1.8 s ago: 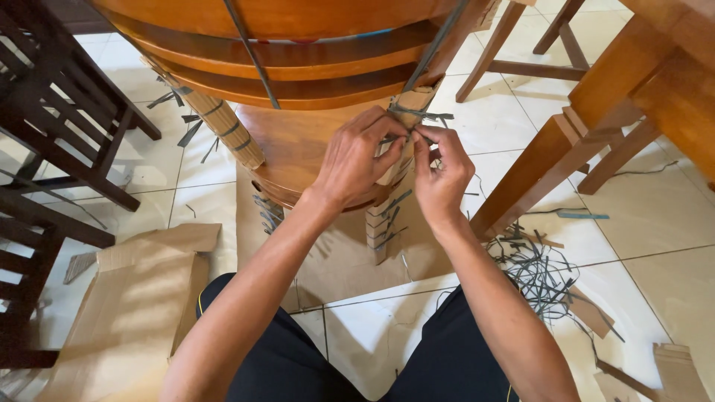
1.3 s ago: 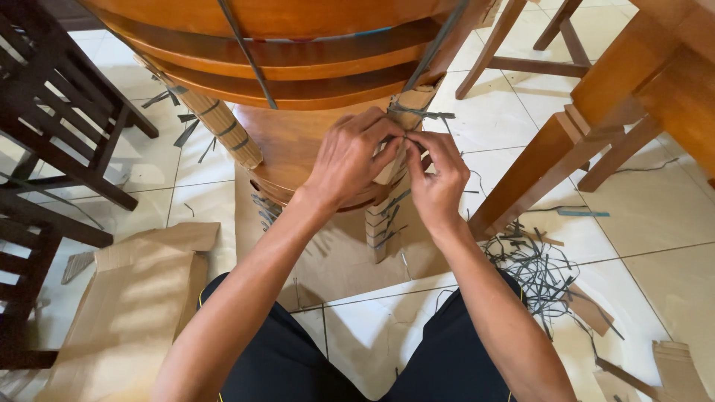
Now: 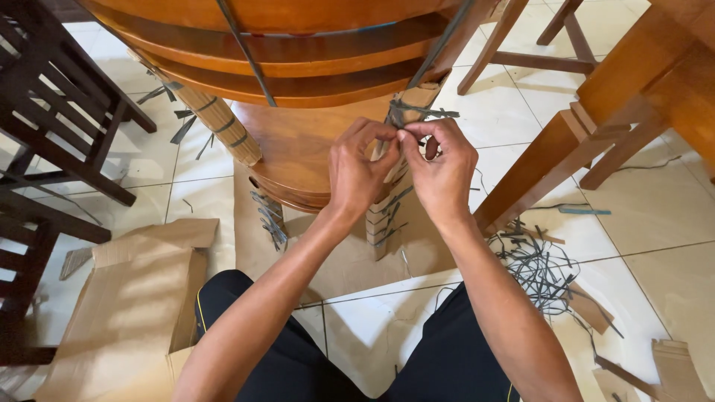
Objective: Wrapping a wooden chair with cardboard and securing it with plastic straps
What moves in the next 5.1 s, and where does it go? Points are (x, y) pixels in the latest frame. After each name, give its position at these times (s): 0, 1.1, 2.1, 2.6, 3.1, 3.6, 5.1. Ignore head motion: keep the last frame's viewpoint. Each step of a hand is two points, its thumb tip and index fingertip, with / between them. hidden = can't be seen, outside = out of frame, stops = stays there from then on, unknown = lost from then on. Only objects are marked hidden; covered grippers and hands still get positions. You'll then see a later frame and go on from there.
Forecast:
grey-blue plastic strap: (400, 133) (423, 136) stops
thin dark grey plastic strap: hidden hidden hidden (535, 284) (516, 278) (448, 147) (384, 152)
left hand: (398, 139)/(397, 139) (386, 152)/(376, 130) (378, 172)/(373, 162) (384, 175)/(377, 172) (378, 175)/(374, 161) (394, 168)/(383, 145) (398, 129)/(403, 115)
right hand: (401, 132)/(407, 128) (457, 187)/(463, 174) (522, 304)/(523, 299) (536, 288)/(536, 286) (512, 283)/(510, 281) (447, 151)/(448, 147) (411, 149)/(416, 129)

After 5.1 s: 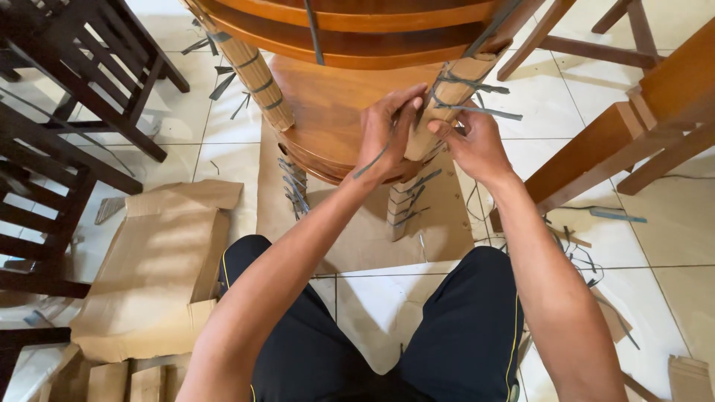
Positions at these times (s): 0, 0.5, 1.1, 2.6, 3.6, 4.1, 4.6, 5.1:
thin dark grey plastic strap: (400, 126) (397, 110) (412, 122) (432, 128) (437, 141) (432, 125) stops
left hand: (418, 101)/(427, 84) (400, 105)/(404, 100) (392, 120)/(389, 120) (428, 124)/(427, 138) (407, 123)/(418, 127) (398, 102)/(403, 105) stops
right hand: (432, 125)/(439, 100) (471, 121)/(465, 121) (443, 147)/(438, 144) (438, 132)/(433, 133) (473, 128)/(470, 129) (469, 122)/(461, 118) (446, 125)/(450, 121) (453, 132)/(453, 125)

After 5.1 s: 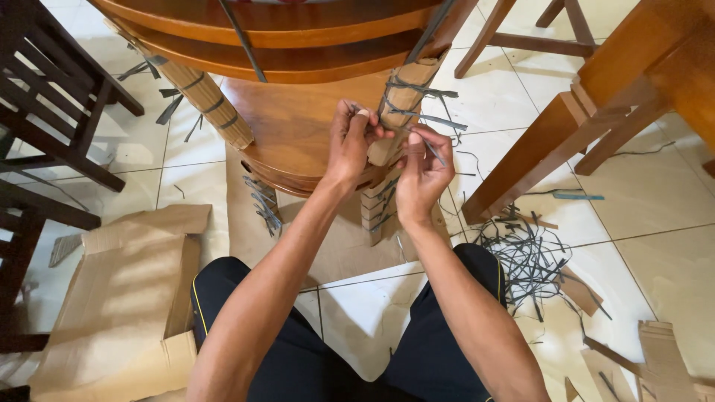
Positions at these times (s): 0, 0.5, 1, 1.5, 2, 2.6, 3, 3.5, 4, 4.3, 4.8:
left hand: (361, 111)/(365, 113) (385, 143)/(393, 143) (386, 130)/(398, 126) (392, 136)/(390, 135) (396, 142)/(393, 140) (397, 142)/(393, 136) (380, 128)/(377, 126) (377, 132)/(368, 123) (398, 151)/(378, 115) (392, 170)/(365, 135) (380, 154)/(365, 134)
right hand: (414, 135)/(413, 129) (400, 129)/(400, 121) (399, 140)/(395, 136) (402, 141)/(399, 140) (407, 130)/(407, 128) (396, 133)/(401, 137) (407, 132)/(410, 134) (415, 145)/(432, 129) (423, 261)/(424, 253) (463, 255)/(463, 246) (536, 309)/(535, 307)

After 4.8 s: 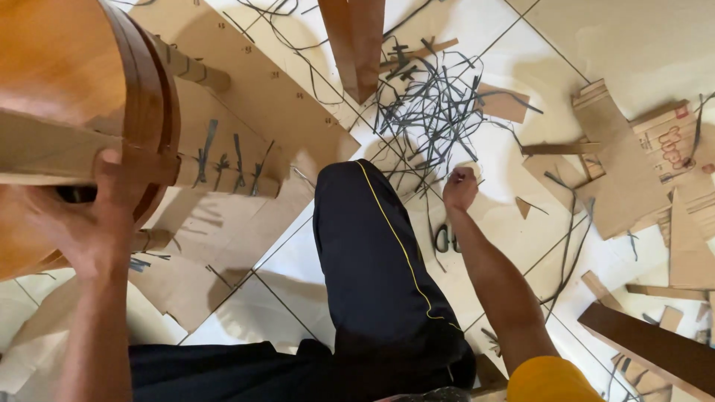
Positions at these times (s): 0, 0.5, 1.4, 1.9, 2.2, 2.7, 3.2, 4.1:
dark grey plastic strap with frayed ends: hidden (457, 128) (475, 121) (277, 107) (105, 134) (10, 170) (34, 203) (84, 233)
left hand: (106, 160)/(34, 155) (114, 154)/(49, 150) (140, 163)/(59, 162) (147, 150)/(70, 136) (138, 147)/(57, 132) (107, 168)/(48, 130) (8, 185)/outside (98, 258)/(87, 258)
right hand: (455, 174)/(454, 172) (452, 142)/(445, 135) (452, 129)/(451, 126) (314, 119)/(314, 116) (102, 99)/(82, 97) (15, 188)/(39, 147) (104, 157)/(80, 135) (106, 182)/(65, 191)

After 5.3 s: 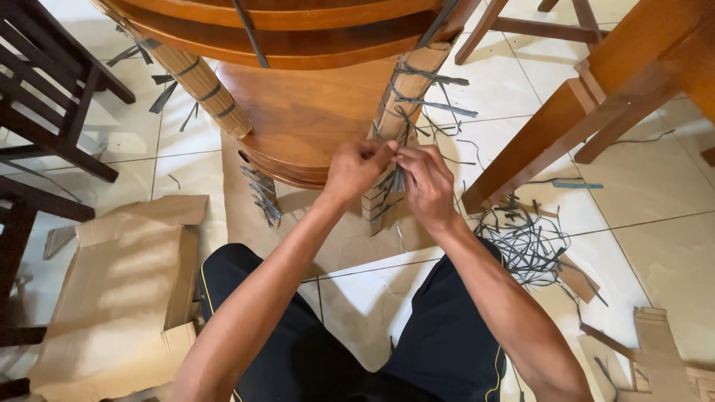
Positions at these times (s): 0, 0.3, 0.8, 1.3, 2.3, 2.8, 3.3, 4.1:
dark grey plastic strap with frayed ends: (395, 154) (391, 158) (389, 148) (390, 139) (383, 136) (380, 139) (385, 148) (378, 148)
left hand: (393, 149)/(388, 164) (384, 150)/(387, 156) (357, 142)/(366, 146) (339, 122)/(342, 123) (340, 125)/(345, 126) (375, 155)/(379, 156) (382, 156)/(386, 160) (362, 142)/(362, 141)
right hand: (398, 156)/(394, 162) (392, 160)/(394, 165) (422, 149)/(419, 156) (445, 130)/(438, 135) (392, 142)/(390, 140) (391, 140)/(385, 134) (382, 155)/(376, 138) (386, 149)/(383, 144)

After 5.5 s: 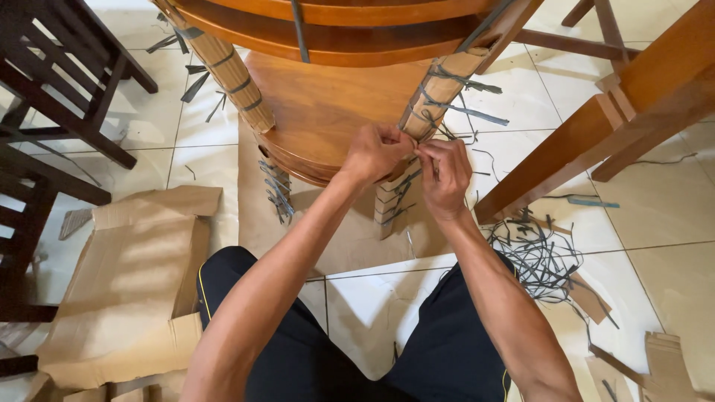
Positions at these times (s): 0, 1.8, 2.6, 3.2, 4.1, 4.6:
left hand: (411, 146)/(410, 146) (359, 133)/(345, 123) outside outside (378, 335)/(365, 331) (319, 332)/(315, 327)

